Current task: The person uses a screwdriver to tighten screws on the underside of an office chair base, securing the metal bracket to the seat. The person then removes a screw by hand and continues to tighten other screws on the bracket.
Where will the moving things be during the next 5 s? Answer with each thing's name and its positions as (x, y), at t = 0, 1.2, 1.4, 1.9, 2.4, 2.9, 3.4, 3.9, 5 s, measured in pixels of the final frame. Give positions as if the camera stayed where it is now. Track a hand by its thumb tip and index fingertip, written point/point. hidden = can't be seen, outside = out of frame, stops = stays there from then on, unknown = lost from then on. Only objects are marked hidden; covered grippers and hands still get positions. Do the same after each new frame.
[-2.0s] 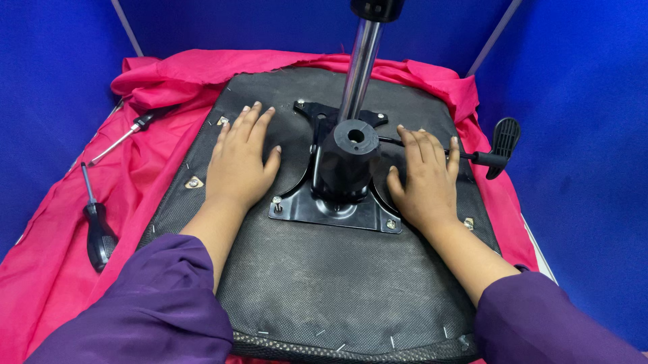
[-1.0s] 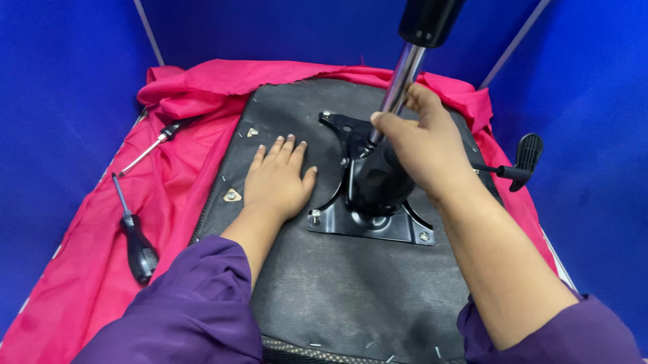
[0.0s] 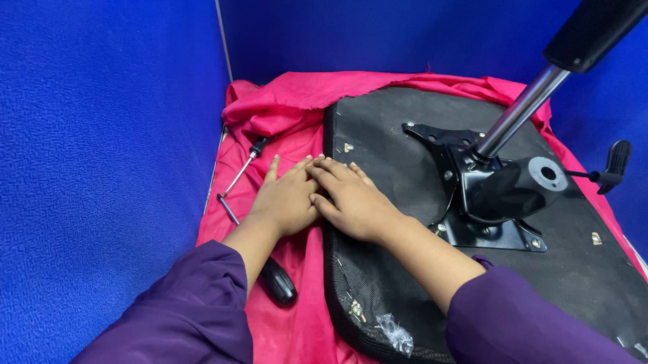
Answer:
large black-handled screwdriver: (262, 265) (260, 238) (265, 243) (312, 187) (529, 142) (543, 162) (541, 154) (541, 154) (527, 147)
silver bracket screw: (441, 230) (441, 230) (441, 230) (441, 230) (441, 230) (455, 229) (453, 223) stops
left hand: (317, 198)/(320, 176) (270, 177)/(257, 162) (270, 181)/(256, 167) (291, 161)/(285, 157) (443, 222)/(449, 189) (450, 228)/(453, 217) (453, 227)/(445, 214) (451, 227)/(443, 214) (448, 232)/(441, 220)
right hand: (317, 201)/(312, 165) (262, 255)/(277, 235) (268, 263)/(279, 228) (325, 168)/(341, 154) (585, 67)/(612, 46) (555, 89)/(573, 72) (546, 91)/(560, 74) (548, 85)/(563, 67) (532, 94)/(530, 88)

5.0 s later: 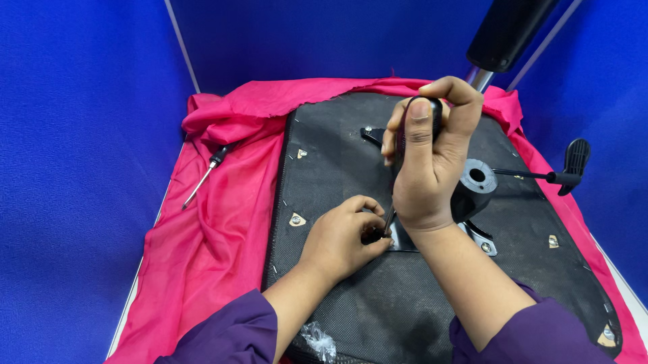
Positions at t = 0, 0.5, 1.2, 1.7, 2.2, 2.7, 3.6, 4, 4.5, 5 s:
large black-handled screwdriver: (401, 162) (400, 156) (414, 168) (409, 183) (392, 163) (417, 176) (449, 154) (430, 164) (420, 170) (417, 166)
left hand: (388, 244)/(382, 231) (389, 239)/(381, 234) (385, 239)/(374, 233) (441, 188)/(428, 155) (432, 171)/(409, 146) (434, 175)/(426, 166) (443, 178)/(438, 173) (445, 177)/(436, 173) (431, 190)/(421, 183) (391, 253)/(379, 236)
right hand: (417, 105)/(421, 98) (436, 103)/(423, 90) (461, 87)/(452, 129) (454, 51)/(461, 137) (398, 74)/(373, 126) (420, 86)/(437, 149) (432, 109)/(440, 109) (419, 134)/(452, 110) (445, 125)/(450, 100) (450, 117)/(460, 97)

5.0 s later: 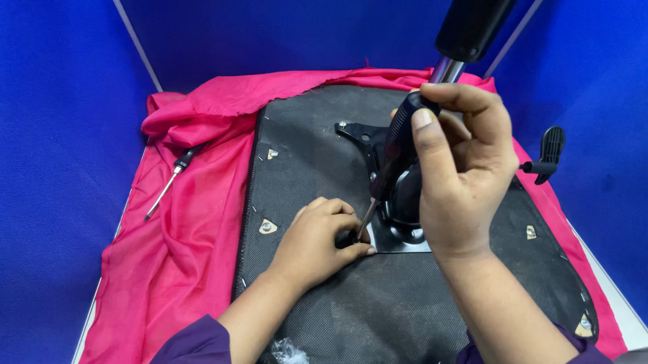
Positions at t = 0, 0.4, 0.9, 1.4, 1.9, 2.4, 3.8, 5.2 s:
large black-handled screwdriver: (390, 167) (381, 178) (370, 182) (359, 190) (375, 181) (400, 178) (361, 193) (382, 189)
right hand: (422, 113)/(432, 91) (390, 119)/(420, 100) (372, 117)/(395, 97) (358, 115)/(377, 113) (362, 112)/(405, 95) (424, 94)/(446, 101) (339, 133)/(374, 128) (412, 122)/(402, 102)

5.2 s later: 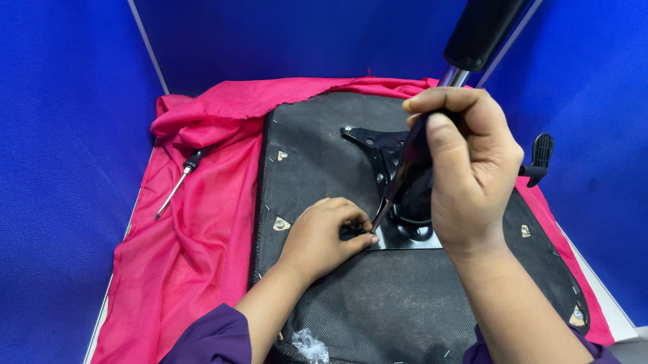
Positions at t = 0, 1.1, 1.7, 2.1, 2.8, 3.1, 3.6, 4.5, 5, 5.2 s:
large black-handled screwdriver: (401, 177) (409, 176) (406, 170) (403, 170) (410, 171) (403, 175) (413, 173) (421, 176) (427, 175) (418, 181)
left hand: (374, 241)/(364, 231) (374, 246)/(363, 232) (378, 250)/(362, 231) (374, 248)/(361, 233) (376, 248)/(362, 235) (377, 252)/(362, 232) (376, 254)/(362, 235) (380, 257)/(360, 234) stops
right hand: (431, 114)/(421, 97) (438, 120)/(445, 103) (424, 119)/(439, 85) (436, 125)/(436, 94) (422, 109)/(434, 97) (412, 116)/(428, 96) (430, 110)/(442, 94) (435, 125)/(434, 94) (448, 127)/(437, 98) (409, 138)/(412, 117)

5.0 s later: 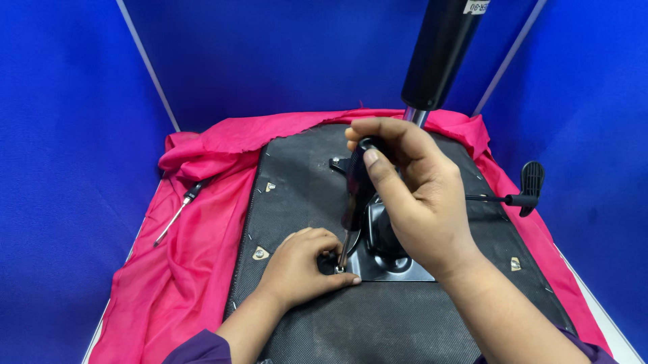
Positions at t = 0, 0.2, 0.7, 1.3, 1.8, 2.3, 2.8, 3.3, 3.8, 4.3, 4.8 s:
right hand: (372, 161)/(362, 135) (346, 171)/(351, 151) (365, 164)/(370, 131) (369, 159)/(374, 133) (357, 169)/(366, 148) (362, 153)/(364, 129) (372, 162)/(369, 127) (376, 153)/(359, 144) (350, 160)/(355, 143) (355, 160)/(364, 142) (361, 160)/(363, 141)

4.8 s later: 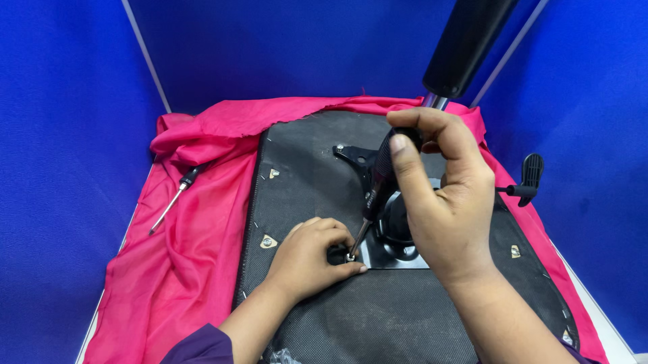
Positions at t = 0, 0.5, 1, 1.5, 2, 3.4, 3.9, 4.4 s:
large black-handled screwdriver: (379, 194) (383, 193) (383, 193) (372, 201) (354, 197) (321, 201) (384, 159) (396, 189)
left hand: (361, 273)/(348, 254) (361, 270)/(348, 254) (360, 271)/(347, 253) (360, 269)/(343, 250) (364, 268)/(344, 251) (349, 220)/(351, 219) (379, 215)/(367, 200) (396, 222)/(381, 208)
right hand: (398, 145)/(399, 124) (418, 147)/(408, 124) (414, 140)/(406, 121) (367, 153)/(396, 135) (356, 163)/(350, 136) (280, 140)/(263, 153) (364, 117)/(364, 85) (450, 87)/(409, 129)

